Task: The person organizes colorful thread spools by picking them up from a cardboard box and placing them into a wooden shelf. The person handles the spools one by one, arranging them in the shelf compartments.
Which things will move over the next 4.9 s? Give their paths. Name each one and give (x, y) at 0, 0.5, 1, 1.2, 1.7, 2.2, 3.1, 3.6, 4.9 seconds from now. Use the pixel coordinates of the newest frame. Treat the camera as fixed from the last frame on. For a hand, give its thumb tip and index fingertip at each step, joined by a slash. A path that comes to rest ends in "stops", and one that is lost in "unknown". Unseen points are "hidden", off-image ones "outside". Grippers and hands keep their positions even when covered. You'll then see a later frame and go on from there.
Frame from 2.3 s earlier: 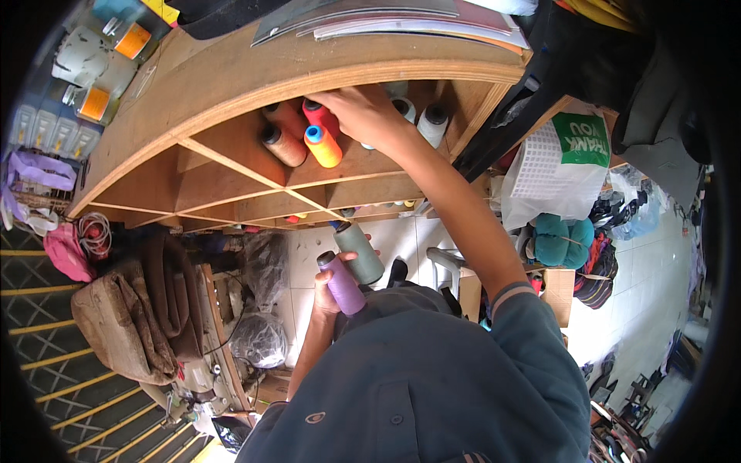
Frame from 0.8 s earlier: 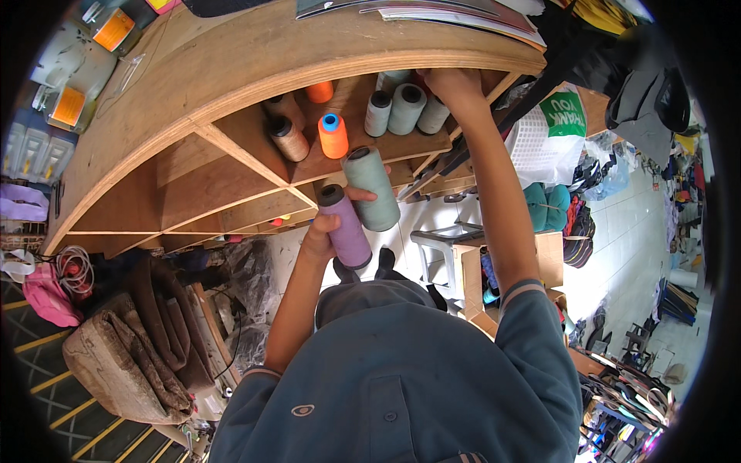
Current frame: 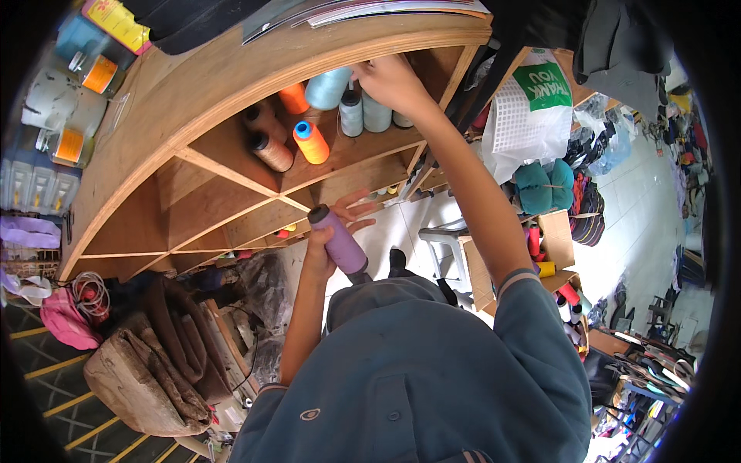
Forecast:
purple thread spool: (339, 240) (341, 256) (316, 217) (319, 193) (293, 165) (284, 168) (273, 149) stops
left hand: (329, 230)/(355, 217) (340, 251)/(363, 236) (303, 201)/(324, 186) (298, 197)/(313, 170) (317, 218)/(329, 213) (311, 223)/(317, 219) (321, 227)/(327, 227) (316, 228)/(321, 227) (314, 206)/(320, 203)
right hand: (340, 61)/(342, 51) (325, 53)/(323, 43) (328, 112)/(324, 93) (336, 218)/(319, 169) (296, 184)/(298, 151) (284, 184)/(293, 151) (278, 169)/(286, 141) (278, 161)/(277, 133) (274, 85)/(276, 75)

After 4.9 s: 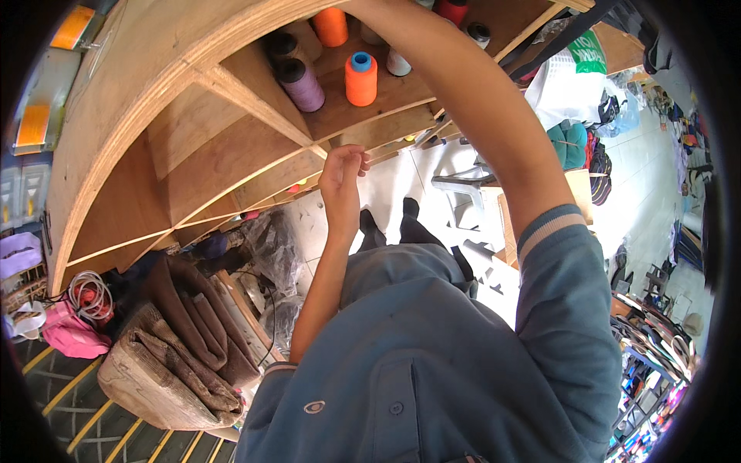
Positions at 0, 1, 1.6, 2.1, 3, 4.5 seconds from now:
orange thread spool with blue core: (361, 79) (361, 79) (362, 83) (336, 48) (331, 45) hidden
left hand: (356, 156)/(361, 153) (363, 126)/(322, 112) (379, 167)/(370, 145) (390, 184)/(385, 165) (378, 187)/(376, 171) (554, 305)/(555, 302)
right hand: (297, 18)/(297, 8) (298, 20)/(294, 7) (366, 93)/(356, 70) (318, 30)/(316, 21) (302, 3)/outside (552, 301)/(558, 305)

